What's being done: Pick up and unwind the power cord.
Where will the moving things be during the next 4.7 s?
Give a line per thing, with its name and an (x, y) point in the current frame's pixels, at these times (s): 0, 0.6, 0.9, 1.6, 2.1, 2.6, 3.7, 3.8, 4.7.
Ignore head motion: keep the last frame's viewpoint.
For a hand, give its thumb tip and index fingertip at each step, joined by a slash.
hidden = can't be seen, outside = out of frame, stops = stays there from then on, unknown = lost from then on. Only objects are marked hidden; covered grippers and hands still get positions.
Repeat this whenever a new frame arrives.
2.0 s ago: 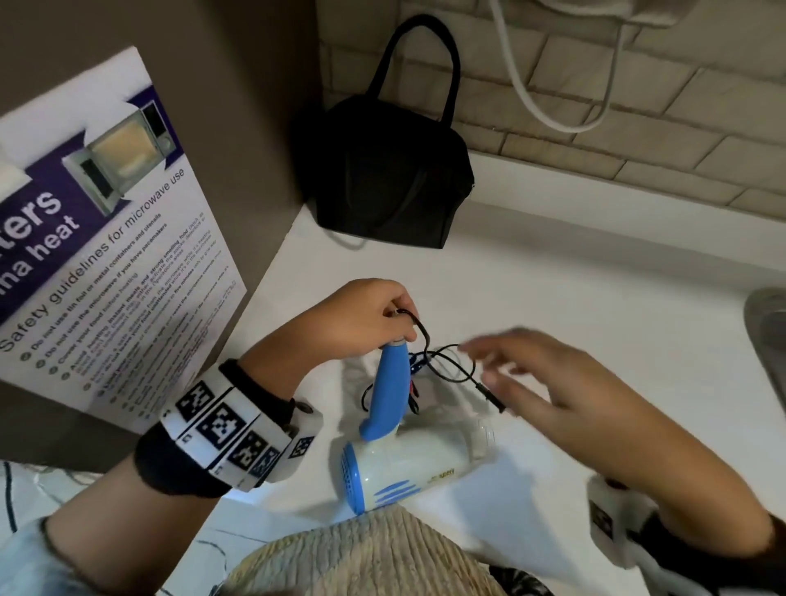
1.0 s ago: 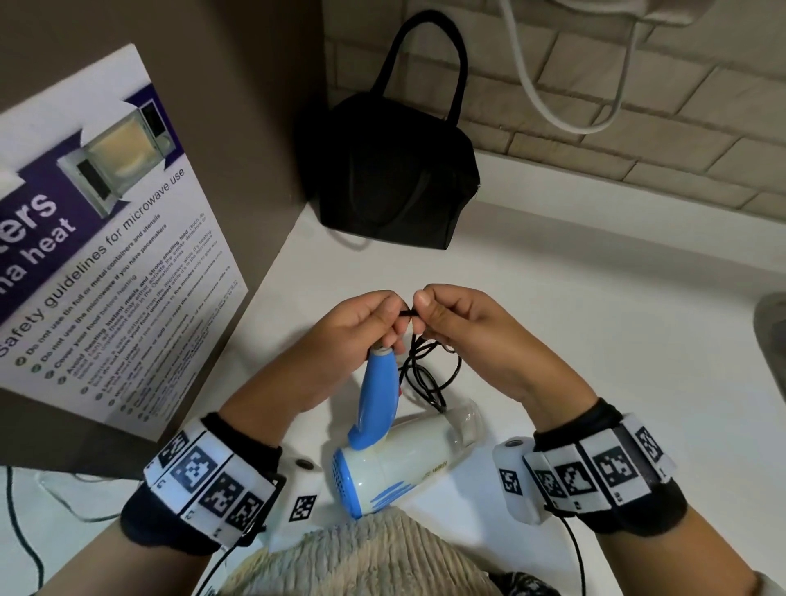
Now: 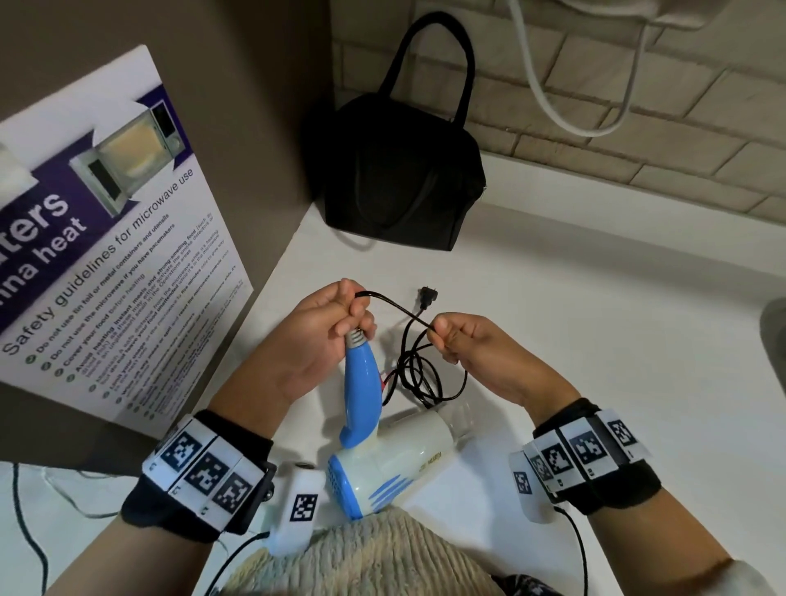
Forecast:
white and blue hair dryer: (388, 455) (376, 451) (380, 439) stops
black power cord: (420, 362) (438, 363) (446, 365) (461, 355) (454, 346) (439, 329) (453, 346) (452, 348) (449, 318)
left hand: (352, 286)/(354, 306) (295, 285)/(298, 306) (287, 284)/(294, 305) (346, 320)/(353, 307) (399, 275)/(402, 300) (360, 242)/(372, 276) (331, 329)/(333, 361) (305, 335)/(318, 357) (390, 244)/(406, 286)
right hand: (436, 317)/(446, 351) (469, 333)/(477, 362) (466, 335)/(471, 364) (454, 279)/(445, 316) (476, 262)/(444, 289) (416, 358)/(406, 314) (459, 296)/(454, 312) (460, 292)/(456, 309) (515, 235)/(443, 272)

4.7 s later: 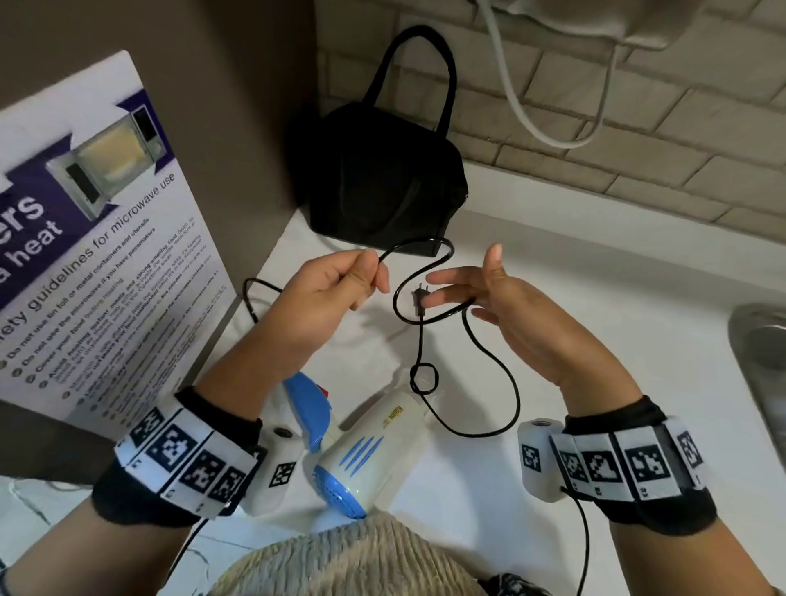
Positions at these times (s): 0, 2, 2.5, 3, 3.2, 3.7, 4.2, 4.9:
black power cord: (430, 322) (393, 305) (420, 305) (423, 275) (414, 278) (335, 258) (413, 308) (410, 278)
left hand: (373, 250)/(388, 291) (224, 171)/(249, 185) (333, 304)/(328, 282) (375, 265)/(401, 284) (372, 239)/(390, 267) (261, 177)/(284, 214) (404, 283)/(377, 197) (383, 234)/(403, 247)
right hand: (494, 241)/(425, 277) (440, 332)/(438, 350) (480, 278)/(468, 302) (441, 274)/(445, 308) (427, 283)/(426, 308) (442, 281)/(430, 299) (449, 279)/(445, 308) (427, 320)/(420, 352)

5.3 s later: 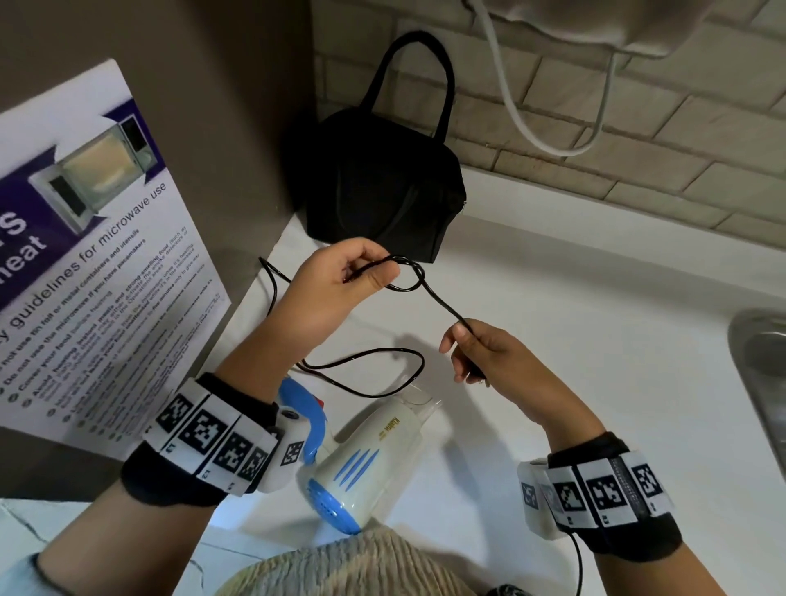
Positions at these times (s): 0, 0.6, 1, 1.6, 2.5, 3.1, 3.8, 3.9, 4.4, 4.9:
black power cord: (403, 285) (390, 272) (402, 281) (395, 281) (408, 296) (408, 312) (409, 315) (403, 320) (398, 314) (388, 322)
left hand: (397, 266)/(398, 264) (373, 260)/(380, 261) (373, 292)/(405, 239) (379, 286)/(395, 253) (410, 300)/(437, 261) (393, 309)/(419, 293) (383, 276)/(424, 263) (403, 285)/(444, 275) (408, 250)/(411, 274) (364, 224)/(383, 254)
right hand: (455, 325)/(442, 352) (475, 299)/(459, 270) (424, 323)/(397, 320) (444, 305)/(435, 274) (431, 304)/(449, 286) (442, 306)/(420, 295) (452, 356)/(431, 287) (445, 343)/(434, 269) (431, 262)/(421, 241) (415, 229)/(404, 282)

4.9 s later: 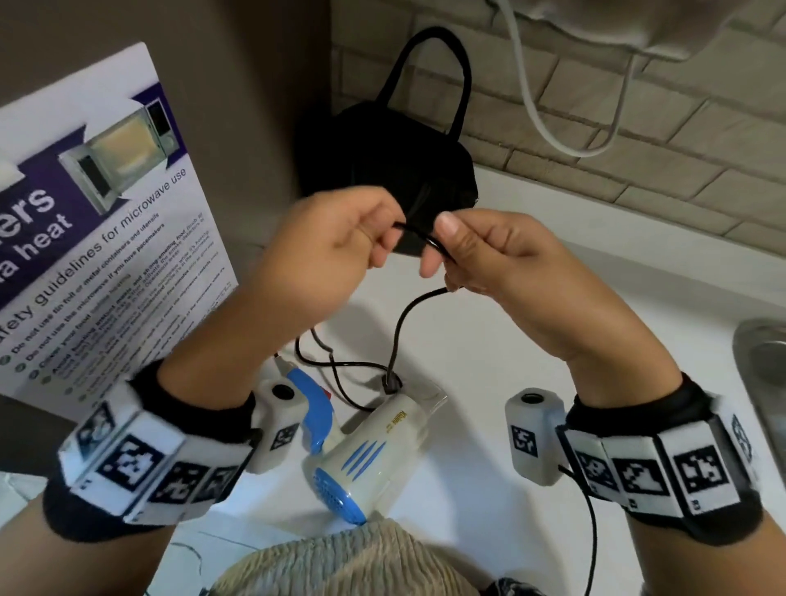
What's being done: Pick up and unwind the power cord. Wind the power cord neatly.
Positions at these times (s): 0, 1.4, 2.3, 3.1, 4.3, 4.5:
white and blue hair dryer: (366, 452) (366, 452) (366, 452) (342, 445) (322, 374) (322, 361)
black power cord: (405, 313) (397, 281) (314, 305) (346, 257) (390, 294) (387, 294)
left hand: (385, 215)/(403, 245) (385, 294)/(386, 294) (282, 332)/(275, 314) (365, 267)/(365, 297) (344, 203)/(355, 152) (345, 186)/(356, 158)
right hand: (437, 221)/(424, 273) (502, 339)/(496, 356) (396, 342)/(387, 334) (376, 254)/(342, 238) (424, 381)/(387, 370) (415, 376)/(381, 378)

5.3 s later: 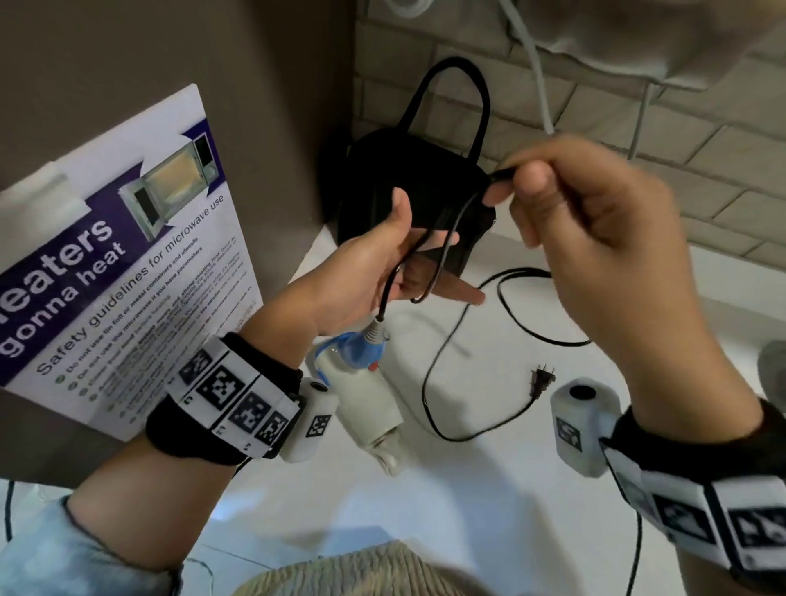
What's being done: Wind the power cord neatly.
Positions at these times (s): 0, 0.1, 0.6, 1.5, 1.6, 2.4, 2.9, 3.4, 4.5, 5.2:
white and blue hair dryer: (364, 396) (366, 400) (366, 398) (382, 392) (377, 393) (379, 394) (379, 379) (381, 380) (379, 389) (391, 385)
black power cord: (452, 301) (439, 292) (432, 319) (433, 293) (430, 292) (437, 287) (404, 290) (423, 275) (422, 284) (402, 280)
left hand: (401, 192)/(461, 243) (413, 198)/(469, 257) (433, 255)/(465, 228) (378, 201)/(445, 233) (392, 199)/(450, 251) (413, 234)/(425, 262) (373, 212)/(398, 207) (403, 223)/(430, 226) (395, 243)/(408, 269) (394, 221)/(411, 240)
right hand: (518, 159)/(490, 184) (503, 126)/(480, 159) (453, 250)/(443, 249) (485, 237)/(472, 249) (473, 213)/(460, 223) (455, 236)/(446, 263) (428, 399)/(406, 371) (477, 260)/(455, 265) (441, 262)/(424, 262) (472, 372)/(453, 361)

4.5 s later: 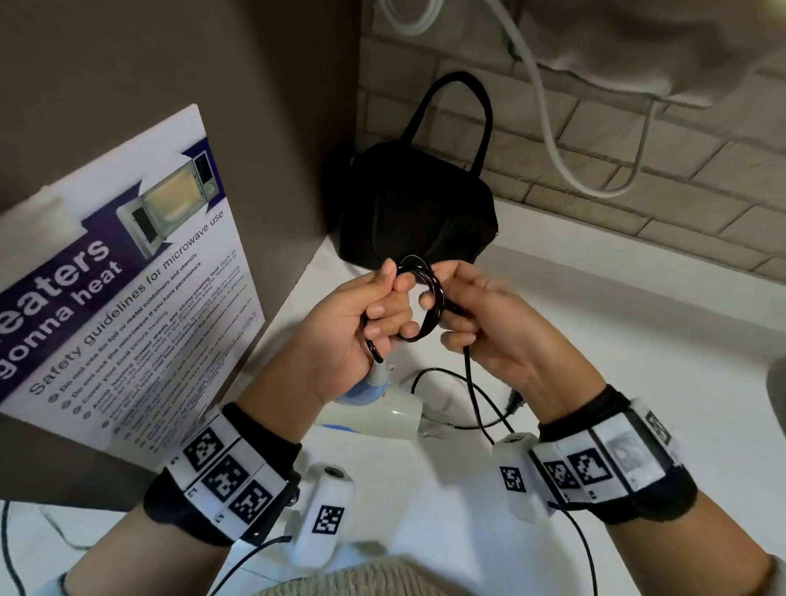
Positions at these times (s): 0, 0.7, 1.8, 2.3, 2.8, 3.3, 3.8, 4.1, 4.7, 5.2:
white and blue hair dryer: (375, 409) (386, 405) (375, 430) (373, 435) (372, 420) (354, 409) (353, 408) (356, 406) (379, 415) (384, 421)
black power cord: (420, 301) (399, 299) (432, 311) (420, 300) (398, 281) (362, 274) (371, 272) (380, 276) (441, 317) (411, 293)
left hand: (393, 260)/(405, 287) (392, 238)/(410, 258) (406, 266)/(418, 301) (389, 265)/(399, 286) (369, 242)/(394, 264) (317, 236)/(344, 250) (333, 235)/(353, 254) (343, 236)/(365, 255) (423, 278)/(440, 314) (391, 260)/(406, 280)
right hand: (440, 279)/(423, 278) (469, 395)/(449, 384) (455, 273)/(432, 302) (450, 288)/(428, 305) (476, 424)/(457, 404) (533, 382)/(516, 379) (591, 372)/(572, 371) (546, 433)/(514, 406) (488, 158)/(482, 174) (465, 282)/(465, 290)

